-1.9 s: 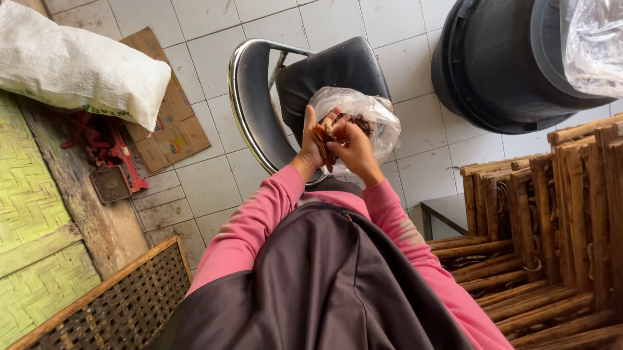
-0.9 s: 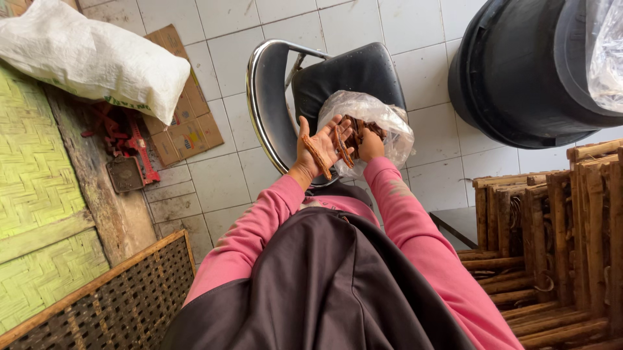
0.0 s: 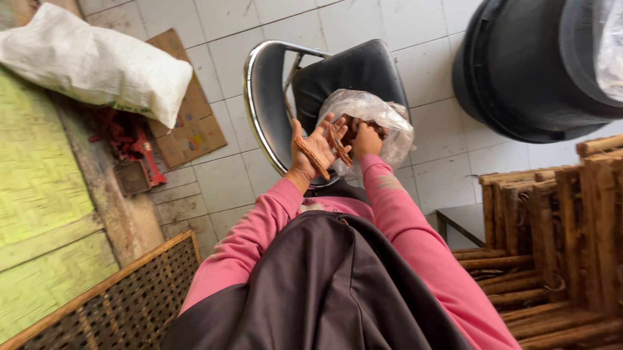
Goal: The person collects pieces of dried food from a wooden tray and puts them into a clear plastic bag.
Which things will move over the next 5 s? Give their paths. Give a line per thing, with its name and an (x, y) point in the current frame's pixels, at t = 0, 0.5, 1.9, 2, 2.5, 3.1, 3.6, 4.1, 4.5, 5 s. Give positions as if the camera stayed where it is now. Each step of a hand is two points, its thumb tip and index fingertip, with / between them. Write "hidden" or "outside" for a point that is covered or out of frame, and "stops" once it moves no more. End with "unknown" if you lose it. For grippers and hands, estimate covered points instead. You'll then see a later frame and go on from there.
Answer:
handful of dried banana slices: (313, 157) (312, 155) (343, 149) (340, 147) hidden hidden hidden hidden hidden hidden
clear plastic bag: (366, 130) (366, 130) (366, 130) (366, 130) (330, 125) (341, 171) (296, 313) stops
left hand: (292, 119)/(331, 114) (291, 117)/(332, 114) (344, 137)/(344, 127) (340, 138)/(339, 128) (335, 183)/(337, 169) (331, 158)/(332, 139) (334, 251)/(339, 227) outside outside outside
right hand: (352, 140)/(360, 129) (363, 143)/(367, 140) (347, 133)/(344, 133) (341, 136)/(340, 132) (349, 134)/(347, 129) (336, 162)/(337, 155) (397, 303)/(439, 316) outside outside outside

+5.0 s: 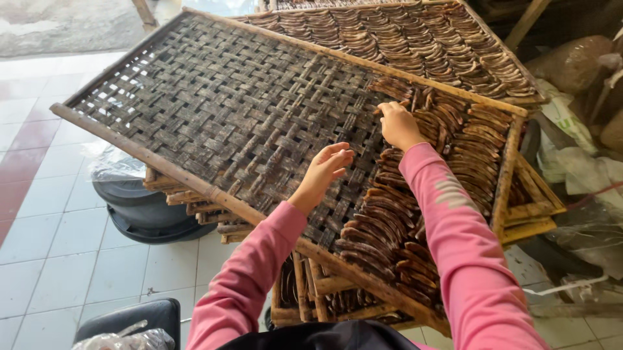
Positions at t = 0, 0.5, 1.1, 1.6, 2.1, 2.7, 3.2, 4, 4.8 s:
handful of dried banana slices: hidden hidden hidden hidden (334, 103) (330, 117) (332, 117) stops
left hand: (341, 152)/(347, 145) (339, 108)/(349, 106) (325, 96)/(343, 91) (317, 95)/(338, 88) (317, 91)/(346, 85) (323, 96)/(339, 86) (320, 94)/(342, 88) (318, 96)/(344, 88) (319, 97)/(345, 92)
right hand: (381, 120)/(379, 108) (381, 114)/(376, 113) (371, 95)/(373, 90) (371, 118)/(368, 117) (335, 96)/(335, 89) (375, 87)/(367, 84) (367, 67)/(365, 66) (381, 86)/(372, 81) (342, 83)/(338, 85)

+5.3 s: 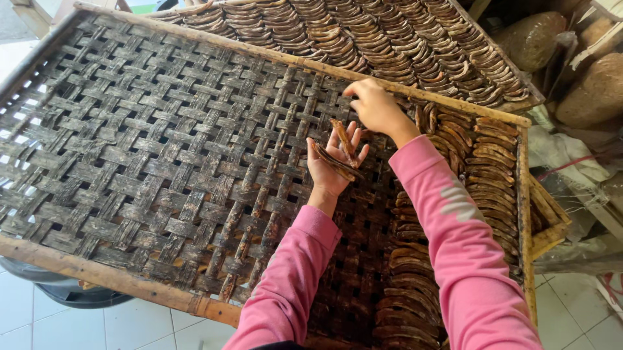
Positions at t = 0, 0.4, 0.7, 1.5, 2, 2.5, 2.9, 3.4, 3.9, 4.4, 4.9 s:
handful of dried banana slices: (338, 159) (337, 160) (339, 159) (342, 157) (342, 159) (342, 158) (342, 160) (339, 157) (214, 330) outside outside
left hand: (308, 139)/(341, 122) (304, 141)/(334, 122) (308, 139)/(339, 123) (312, 139)/(342, 123) (313, 142)/(342, 127) (312, 141)/(342, 125) (313, 143)/(341, 128) (305, 141)/(337, 126) (158, 331)/(182, 310) outside outside
right hand: (352, 108)/(347, 99) (382, 149)/(383, 140) (377, 121)/(372, 116) (377, 97)/(375, 95) (419, 87)/(412, 79) (417, 107)/(411, 97) (422, 107)/(423, 103) (374, 124)/(374, 117) (209, 314)/(185, 314) outside outside

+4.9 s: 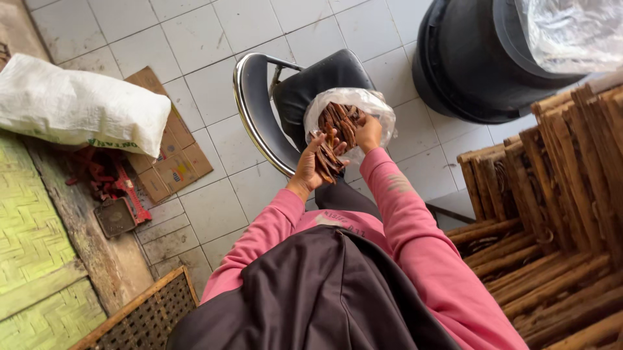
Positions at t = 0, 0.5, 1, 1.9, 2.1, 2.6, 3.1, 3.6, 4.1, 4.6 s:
handful of dried banana slices: (328, 160) (348, 148) (367, 149) (392, 140) (390, 140) (389, 138) (382, 148) (384, 155) (403, 141) (405, 142)
left hand: (320, 134)/(333, 132) (340, 125)/(352, 126) (357, 127)/(367, 131) (392, 120)/(400, 127) (390, 121)/(398, 127) (389, 119)/(396, 124) (386, 134)/(386, 132) (394, 149)/(391, 151) (413, 133)/(410, 129) (414, 136)/(412, 131)
right hand: (358, 123)/(357, 121) (354, 128)/(351, 127) (388, 122)/(381, 122) (420, 106)/(416, 106) (415, 105)/(413, 105) (410, 115)/(409, 107) (395, 138)/(389, 127) (403, 143)/(401, 136) (434, 102)/(437, 100) (428, 111)/(430, 107)

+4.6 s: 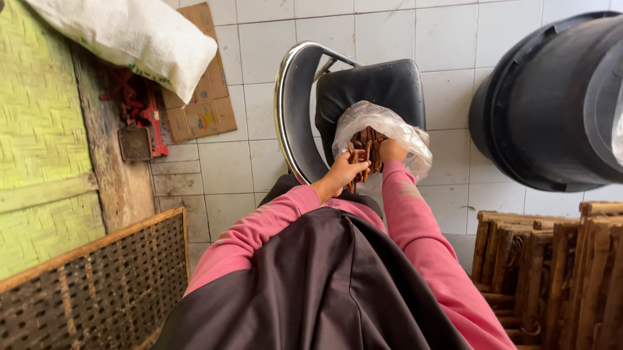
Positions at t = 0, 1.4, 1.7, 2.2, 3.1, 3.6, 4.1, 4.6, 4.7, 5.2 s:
handful of dried banana slices: (356, 165) (350, 171) (374, 150) (347, 172) (356, 184) (357, 188) (358, 184) (349, 184) (349, 184) (370, 175)
left hand: (367, 162)/(366, 155) (361, 167)/(364, 160) (386, 156)/(391, 148) (360, 169)/(365, 164) (361, 182)/(364, 172) (365, 185)/(371, 175) (364, 176)/(366, 168) (358, 171)/(357, 167) (357, 172)/(356, 167) (383, 168)/(378, 164)
right hand: (390, 134)/(393, 129) (392, 136)/(394, 136) (383, 138)/(383, 140) (357, 158)/(359, 149) (375, 163)/(375, 157) (388, 149)/(383, 156) (373, 158)/(376, 161) (353, 184)/(349, 180) (358, 178)/(352, 174) (395, 143)/(393, 147)

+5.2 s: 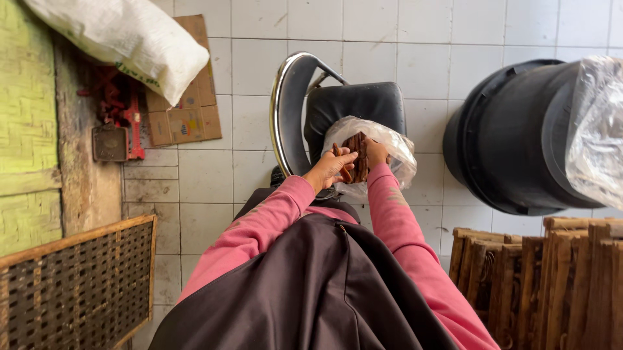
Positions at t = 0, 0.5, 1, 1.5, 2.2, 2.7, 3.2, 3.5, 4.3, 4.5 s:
left hand: (355, 154)/(350, 152) (352, 163)/(351, 145) (351, 162)/(349, 146) (353, 166)/(351, 148) (350, 165)/(344, 143) (341, 160)/(343, 141) (344, 162)/(342, 148) (356, 176)/(353, 161) outside outside
right hand: (365, 133)/(364, 137) (368, 126)/(370, 130) (355, 146)/(363, 140) (359, 138)/(366, 137) (356, 170)/(351, 152) (350, 152)/(353, 145) (346, 150)/(351, 146) (361, 186)/(367, 177) outside outside

